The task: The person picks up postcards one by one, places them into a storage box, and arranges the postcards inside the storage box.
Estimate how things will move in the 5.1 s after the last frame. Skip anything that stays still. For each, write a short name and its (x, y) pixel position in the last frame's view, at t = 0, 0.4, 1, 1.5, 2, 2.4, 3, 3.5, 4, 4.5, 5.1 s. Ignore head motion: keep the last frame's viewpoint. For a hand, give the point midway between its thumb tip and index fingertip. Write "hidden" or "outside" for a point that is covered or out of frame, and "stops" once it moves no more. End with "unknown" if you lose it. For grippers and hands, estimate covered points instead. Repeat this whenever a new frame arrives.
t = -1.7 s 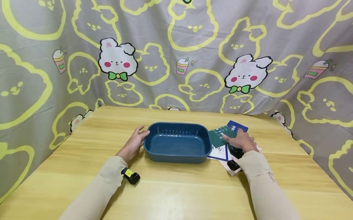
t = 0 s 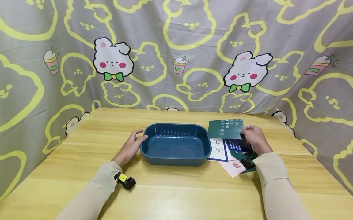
green postcard with white lettering: (226, 129) (225, 126) (223, 120) (222, 116) (215, 117) (209, 119) (202, 123) (196, 125) (192, 129) (187, 131) (181, 136)
right hand: (244, 131) (242, 128) (242, 122) (241, 120) (235, 121) (229, 122) (222, 124) (216, 126) (210, 127) (204, 129) (199, 133)

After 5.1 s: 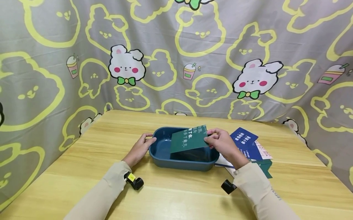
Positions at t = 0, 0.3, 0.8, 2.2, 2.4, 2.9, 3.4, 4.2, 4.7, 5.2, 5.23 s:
green postcard with white lettering: (189, 139) (188, 142) (184, 147) (179, 150) stops
white postcard with blue border: (222, 161) (222, 161) (222, 161) (222, 161) (222, 161) (222, 161) (222, 161) (228, 151) stops
right hand: (207, 137) (204, 138) (198, 146) (197, 147) (197, 147) (199, 143) (222, 133) (232, 147) stops

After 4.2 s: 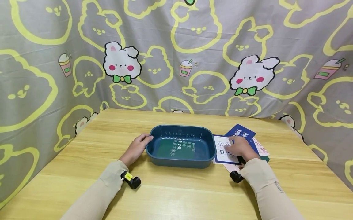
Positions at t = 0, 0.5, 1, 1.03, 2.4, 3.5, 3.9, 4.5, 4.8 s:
white postcard with blue border: (225, 149) (226, 150) (226, 151) (226, 151) (227, 157) (236, 147) (236, 141) (235, 135) (235, 132)
right hand: (229, 144) (229, 146) (228, 145) (228, 145) (235, 148) (250, 138) (253, 134) (252, 131) (252, 129)

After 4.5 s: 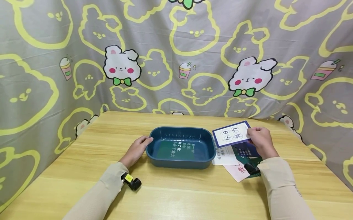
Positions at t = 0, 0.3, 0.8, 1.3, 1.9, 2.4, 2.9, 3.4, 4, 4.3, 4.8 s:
white postcard with blue border: (232, 134) (232, 131) (231, 126) (228, 123) (221, 125) (212, 126) (206, 129) (197, 132) (189, 135) (185, 137) (179, 143)
right hand: (251, 132) (251, 130) (251, 125) (249, 125) (240, 127) (232, 128) (224, 128) (213, 130) (203, 133) (198, 135) (190, 143)

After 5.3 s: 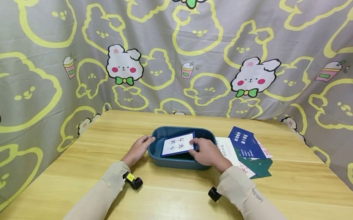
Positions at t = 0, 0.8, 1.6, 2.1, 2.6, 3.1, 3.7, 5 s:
right hand: (189, 148) (191, 149) (191, 145) (205, 132) (224, 130) (228, 151) (231, 151) (240, 134)

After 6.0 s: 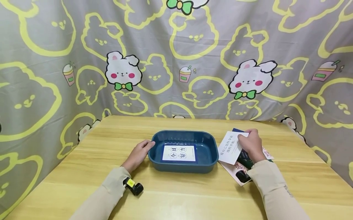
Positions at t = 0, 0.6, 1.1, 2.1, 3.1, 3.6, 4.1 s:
plain white postcard with grey text: (232, 147) (234, 142) (234, 140) (236, 135) (235, 132) (233, 133) (228, 135)
right hand: (245, 135) (247, 133) (249, 131) (252, 128) (253, 127) (248, 128) (243, 129)

